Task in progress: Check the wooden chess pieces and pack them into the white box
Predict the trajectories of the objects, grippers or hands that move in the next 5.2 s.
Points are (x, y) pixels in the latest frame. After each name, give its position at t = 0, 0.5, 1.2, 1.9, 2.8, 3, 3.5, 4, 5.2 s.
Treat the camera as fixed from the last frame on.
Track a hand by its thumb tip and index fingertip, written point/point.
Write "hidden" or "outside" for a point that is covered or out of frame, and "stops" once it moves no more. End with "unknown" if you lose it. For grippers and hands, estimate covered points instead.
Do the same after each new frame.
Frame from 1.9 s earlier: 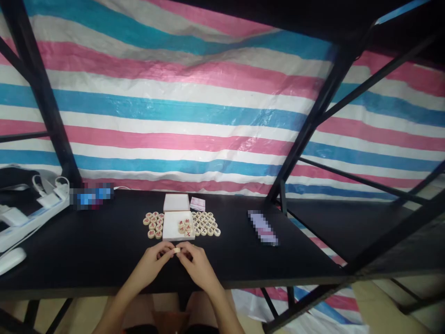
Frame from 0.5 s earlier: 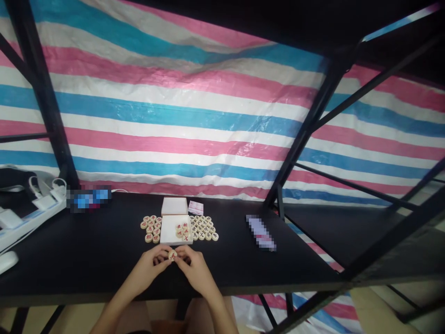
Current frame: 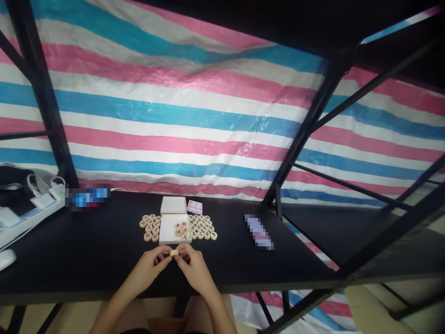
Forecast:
round wooden chess piece, red character: (174, 252) (174, 253) (172, 254) (140, 230) hidden hidden hidden hidden (142, 230)
round wooden chess piece, black character: (194, 235) (194, 235) (194, 235) (194, 235) (194, 235) (194, 235) (194, 235) (195, 235) (172, 248)
left hand: (172, 256)/(175, 253) (171, 257)/(174, 250) (173, 258)/(173, 255) (139, 234)/(140, 233) (154, 244)/(156, 212) (156, 242)/(158, 211) (155, 223)/(156, 210) (146, 231)/(149, 231) (172, 250)/(173, 247)
right hand: (176, 255)/(174, 254) (176, 257)/(174, 252) (177, 259)/(173, 257) (180, 254)/(174, 251) (180, 254)/(174, 253) (180, 255)/(174, 253) (190, 248)/(182, 246) (197, 245)/(190, 233) (174, 257)/(172, 247)

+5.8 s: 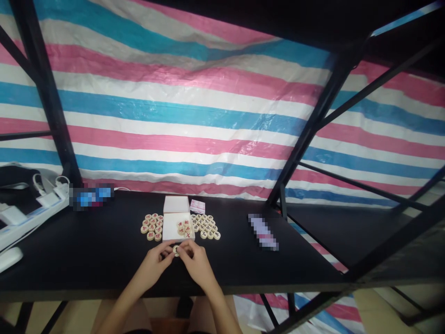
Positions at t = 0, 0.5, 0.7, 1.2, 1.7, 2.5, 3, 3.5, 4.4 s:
right hand: (179, 248)/(179, 252) (180, 247)/(179, 255) (179, 249)/(179, 256) (179, 249)/(179, 255) (179, 249)/(179, 254) (179, 250)/(180, 253) (179, 253)/(178, 252) (181, 253)/(179, 250) (176, 258)/(175, 250)

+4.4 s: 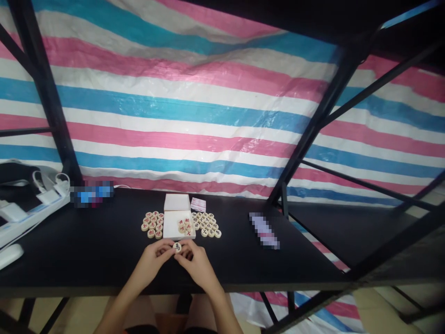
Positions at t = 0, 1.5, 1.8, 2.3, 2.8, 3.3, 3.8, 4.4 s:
round wooden chess piece, black character: (177, 247) hidden hidden hidden (198, 234) stops
round wooden chess piece, red character: (181, 222) hidden (180, 221) (178, 218) (178, 246) (177, 246) (178, 249) (177, 243)
left hand: (175, 250)/(177, 247) (174, 250)/(178, 247) (174, 250)/(178, 248) (174, 250)/(178, 248) (176, 250)/(178, 252) (175, 248)/(176, 254) (178, 252)/(177, 258) (176, 247)/(178, 251)
right hand: (177, 255)/(176, 248) (181, 222)/(182, 219) (181, 222)/(181, 220) (180, 220)/(178, 217) (177, 252)/(177, 246) (178, 250)/(174, 241) (180, 248)/(176, 248) (179, 248)/(176, 245)

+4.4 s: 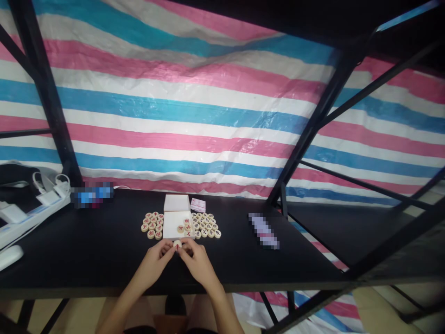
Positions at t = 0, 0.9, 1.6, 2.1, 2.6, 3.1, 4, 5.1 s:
round wooden chess piece, red character: (177, 244) (177, 247) (179, 252) (138, 236) (143, 235) stops
round wooden chess piece, red character: (180, 228) (180, 228) (180, 228) (180, 228) (180, 228) (180, 228) (181, 228) (176, 247)
left hand: (176, 248)/(177, 251) (174, 252)/(176, 247) (176, 255)/(179, 253) (138, 236)/(136, 239) (141, 231)/(140, 234) (154, 232)/(157, 232) (168, 247)/(171, 250) (171, 250)/(174, 253)
right hand: (179, 249)/(176, 246) (177, 254)/(176, 246) (179, 255)/(180, 254) (179, 252)/(177, 248) (179, 251)/(176, 250) (183, 248)/(178, 246) (183, 227)/(181, 226) (178, 247)/(173, 243)

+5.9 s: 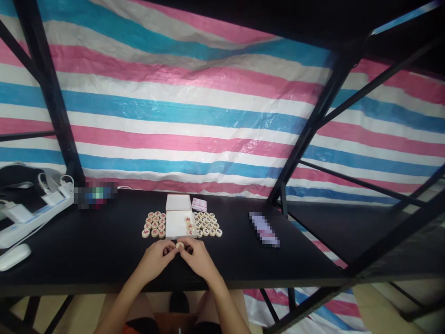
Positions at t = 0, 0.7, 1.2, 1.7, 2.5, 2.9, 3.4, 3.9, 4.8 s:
round wooden chess piece, red character: (179, 246) (179, 246) (179, 246) (139, 218) (147, 216) (147, 219) (147, 219) hidden hidden
round wooden chess piece, red character: (188, 220) (188, 220) (188, 220) (188, 220) (189, 216) (186, 218) (186, 241) (186, 242) (181, 246)
left hand: (176, 248)/(177, 253) (175, 248)/(178, 252) (177, 249)/(178, 250) (141, 216)/(136, 224) (148, 209)/(152, 211) (140, 219)/(148, 211) (148, 212)/(151, 208) (161, 209)/(160, 213) (181, 247)/(184, 244)
right hand: (180, 247)/(175, 244) (180, 248)/(174, 241) (181, 251)/(178, 246) (182, 250)/(176, 245) (190, 217)/(187, 214) (186, 217)/(183, 216) (185, 250)/(182, 241) (185, 249)/(182, 242) (176, 249)/(177, 241)

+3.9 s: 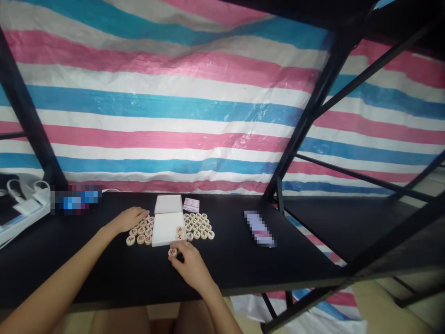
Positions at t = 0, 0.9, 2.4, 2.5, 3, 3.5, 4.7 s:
round wooden chess piece, red character: (172, 252) (165, 258) (164, 261) (163, 261) (161, 259) (161, 261) (122, 231)
left hand: (148, 214)/(149, 219) (166, 258)/(171, 254) (161, 264)/(166, 261) (161, 264)/(166, 261) (162, 262)/(164, 256) (160, 253)/(160, 268) (126, 235)/(126, 233)
right hand: (173, 258)/(169, 251) (161, 261)/(163, 250) (171, 264)/(168, 262) (171, 263)/(168, 262) (166, 262)/(163, 259) (164, 258)/(162, 265) (168, 260)/(164, 252)

